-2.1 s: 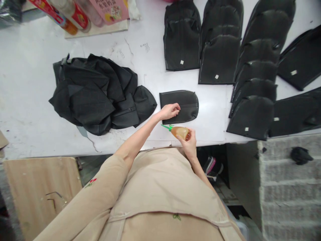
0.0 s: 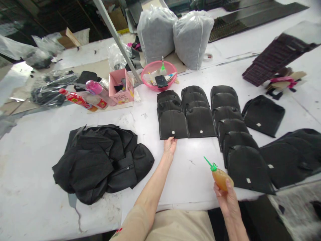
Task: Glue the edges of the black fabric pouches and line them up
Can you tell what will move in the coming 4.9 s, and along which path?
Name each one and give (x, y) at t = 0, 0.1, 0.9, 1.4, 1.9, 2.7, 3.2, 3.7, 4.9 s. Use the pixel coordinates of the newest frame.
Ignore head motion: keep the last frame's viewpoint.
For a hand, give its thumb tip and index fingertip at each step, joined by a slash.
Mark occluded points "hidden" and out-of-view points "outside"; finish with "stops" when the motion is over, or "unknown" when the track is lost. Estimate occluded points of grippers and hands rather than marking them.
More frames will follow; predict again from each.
glue bottle with green nozzle: (221, 179) (221, 179) (216, 179) (213, 178) (214, 176) (214, 175) (214, 189) (200, 198) (188, 181)
black fabric pouch: (143, 159) (143, 159) (143, 159) (143, 159) (141, 156) (155, 173) (161, 181) (164, 177) (155, 177)
left hand: (174, 136)/(169, 130) (174, 137)/(169, 131) (177, 147)/(174, 146) (175, 161)/(176, 159) (154, 165)/(153, 158) (163, 189)/(167, 190) (136, 160)/(139, 164) (152, 172)/(154, 169) (160, 166)/(160, 161)
right hand: (226, 178)/(222, 175) (225, 178)/(221, 175) (219, 179)/(217, 175) (217, 179)/(215, 174) (217, 178)/(216, 173) (216, 177)/(215, 172) (220, 193)/(214, 184) (205, 200)/(201, 191) (184, 184)/(196, 179)

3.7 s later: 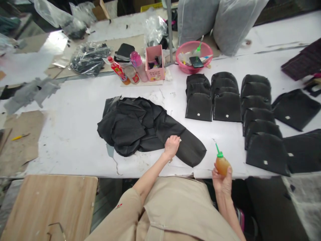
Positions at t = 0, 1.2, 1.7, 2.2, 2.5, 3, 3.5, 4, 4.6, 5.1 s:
glue bottle with green nozzle: (222, 165) (215, 150) (209, 140) (207, 140) (207, 137) (209, 145) (210, 153) (212, 161) (211, 169) (210, 172)
black fabric pouch: (189, 147) (180, 146) stops
left hand: (179, 142)/(180, 140) (186, 139)/(186, 135) (190, 148)/(187, 136) (189, 149)/(187, 136) (189, 149)/(187, 136) (189, 149)/(187, 136) (189, 149)/(187, 136) (189, 149)/(187, 135) (189, 149)/(186, 136) (187, 160)/(190, 156)
right hand: (229, 165)/(223, 162) (213, 151)/(221, 151) (204, 141)/(212, 136) (203, 141)/(210, 136) (203, 138)/(210, 134) (205, 145)/(212, 141) (206, 153)/(214, 149) (207, 162)/(215, 158) (207, 170)/(215, 166) (207, 174)/(215, 169)

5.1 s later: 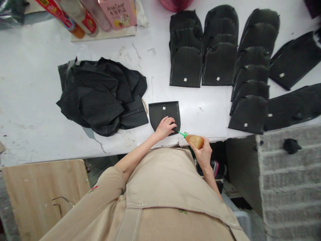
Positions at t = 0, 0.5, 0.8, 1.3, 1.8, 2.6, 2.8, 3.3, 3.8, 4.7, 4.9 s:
glue bottle with green nozzle: (194, 141) (195, 138) (197, 140) (199, 138) (198, 138) (198, 138) (194, 140) (191, 142) (184, 144) (193, 143) (194, 142)
left hand: (173, 132)/(176, 127) (173, 131)/(175, 127) (174, 130)/(176, 127) (179, 124)/(179, 120) (179, 124)/(179, 120) (170, 131)/(172, 123) (171, 129)/(173, 122) (172, 129)/(173, 122) (172, 129)/(173, 121) (174, 126)/(174, 119) (174, 127)/(174, 119)
right hand: (190, 143)/(199, 137) (191, 140)/(199, 135) (193, 143)/(201, 137) (193, 139)/(204, 136) (193, 139)/(203, 136) (192, 139)/(203, 136) (190, 141)/(200, 137) (186, 144)/(196, 139) (180, 147)/(189, 141) (188, 145)/(198, 140) (188, 144)/(198, 140)

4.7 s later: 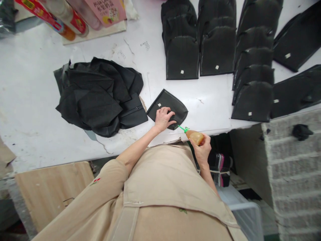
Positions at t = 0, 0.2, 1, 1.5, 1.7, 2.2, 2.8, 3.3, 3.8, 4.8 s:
glue bottle with green nozzle: (195, 137) (196, 136) (200, 138) (198, 137) (198, 137) (196, 137) (194, 138) (187, 139) (180, 138) (196, 136)
left hand: (175, 122)/(174, 114) (175, 122)/(174, 115) (181, 117)/(177, 111) (178, 120)/(176, 111) (178, 120)/(176, 111) (179, 119)/(176, 111) (179, 120)/(177, 111) (177, 120)/(177, 110) (178, 120)/(177, 110) (158, 110)/(155, 108)
right hand: (190, 139)/(200, 134) (191, 138)/(201, 133) (194, 139)/(206, 137) (193, 139)/(205, 135) (193, 139)/(205, 135) (190, 139)/(201, 135) (188, 139)/(199, 136) (182, 140)/(192, 136) (175, 141)/(184, 135) (202, 135)/(196, 131)

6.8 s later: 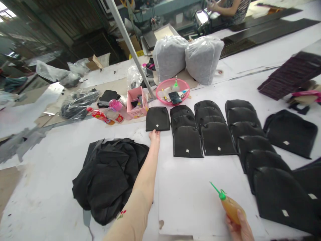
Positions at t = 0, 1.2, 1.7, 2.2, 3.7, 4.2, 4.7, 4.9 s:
glue bottle with green nozzle: (232, 209) (225, 213) (225, 222) (245, 238) (231, 228) (225, 222) (226, 223) (227, 225)
black fabric pouch: hidden (132, 197) (135, 231) (176, 216) (170, 213) (175, 203) (174, 207) (173, 219)
left hand: (157, 129)/(154, 130) (146, 179)/(145, 176) (143, 204)/(142, 203) (171, 183)/(175, 180) (162, 179)/(163, 177) (170, 187)/(169, 181) (165, 180)/(166, 182) (164, 189)/(164, 191)
right hand: (234, 209)/(231, 203) (229, 215)/(225, 207) (230, 222)/(225, 213) outside/(243, 227) (239, 232)/(230, 218) (232, 227)/(225, 215) stops

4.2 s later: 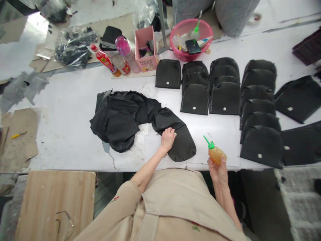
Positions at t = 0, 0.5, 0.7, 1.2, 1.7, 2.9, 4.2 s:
glue bottle with green nozzle: (216, 154) (217, 154) (217, 155) (216, 154) (203, 149) (199, 148) (206, 144)
black fabric pouch: (180, 141) (180, 141) (180, 143) (174, 147) (175, 147) (175, 145) (175, 142)
left hand: (175, 135)/(174, 131) (172, 128)/(173, 130) (172, 132)/(172, 133) (174, 128)/(173, 127) (159, 141)/(160, 140) (164, 142)/(166, 147) (169, 139)/(170, 135)
right hand: (222, 155)/(217, 151) (222, 155)/(216, 150) (223, 155)/(217, 151) (222, 155)/(217, 151) (208, 149)/(204, 146) (203, 147)/(199, 146) (204, 144)/(213, 142)

